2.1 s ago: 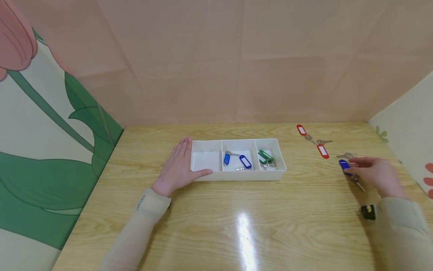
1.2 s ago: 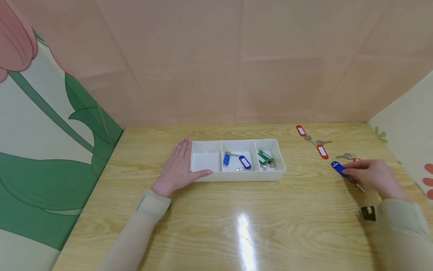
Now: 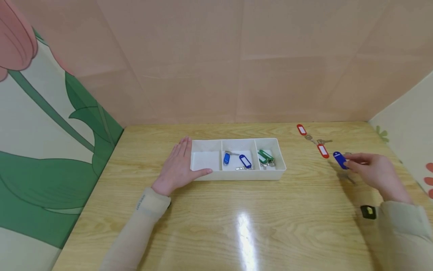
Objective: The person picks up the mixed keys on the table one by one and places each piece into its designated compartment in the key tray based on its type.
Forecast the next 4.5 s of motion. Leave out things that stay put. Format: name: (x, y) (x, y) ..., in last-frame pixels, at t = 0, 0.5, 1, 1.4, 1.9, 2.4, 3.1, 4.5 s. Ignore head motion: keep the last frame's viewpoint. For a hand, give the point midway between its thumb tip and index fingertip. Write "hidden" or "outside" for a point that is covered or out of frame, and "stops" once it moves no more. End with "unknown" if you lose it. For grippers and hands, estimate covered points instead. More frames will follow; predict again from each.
key with blue tag: (342, 163) (339, 160) (335, 157) (332, 156) (328, 153) (323, 151) (315, 146) (288, 147)
right hand: (353, 159) (350, 157) (347, 155) (344, 154) (341, 151) (338, 150) (328, 146) (302, 146)

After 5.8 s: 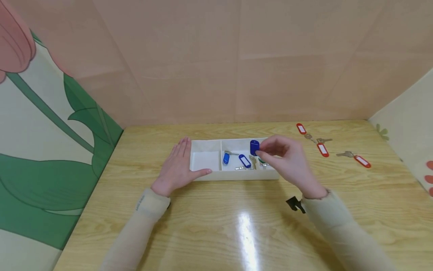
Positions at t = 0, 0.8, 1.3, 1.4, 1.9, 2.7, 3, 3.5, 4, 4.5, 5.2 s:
key with blue tag: (254, 151) (241, 146) (238, 147) (237, 148) (236, 148) (231, 154) stops
right hand: (266, 152) (254, 145) (249, 147) (248, 147) (247, 148) (251, 141) (254, 141) (260, 139) (266, 138) (272, 137) (282, 137)

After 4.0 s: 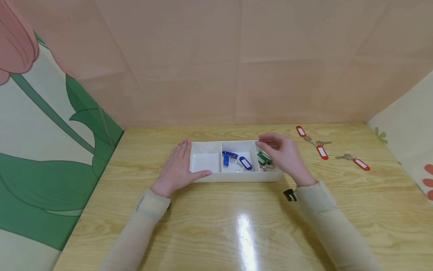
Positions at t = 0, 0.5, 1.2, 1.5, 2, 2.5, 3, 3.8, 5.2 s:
right hand: (266, 141) (272, 139) (282, 139) (288, 140) (298, 139) (306, 140) (315, 141) (332, 146) (363, 148)

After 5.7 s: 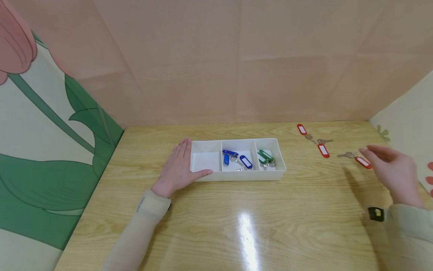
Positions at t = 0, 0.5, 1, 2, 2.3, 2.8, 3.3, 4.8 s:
right hand: (375, 148) (379, 151) (375, 153) (375, 159) (375, 164) (371, 164) (369, 167) (368, 149)

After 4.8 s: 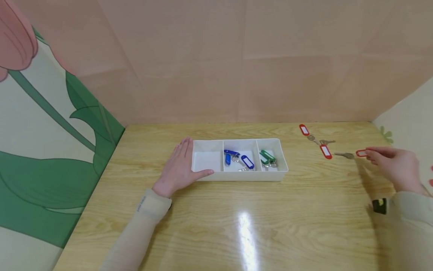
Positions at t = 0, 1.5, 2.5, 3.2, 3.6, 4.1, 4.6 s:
key with red tag: (357, 154) (352, 146) (340, 146) (331, 146) (326, 144) (319, 142) (313, 142)
right hand: (371, 151) (367, 140) (357, 140) (349, 140) (344, 138) (338, 137) (332, 139)

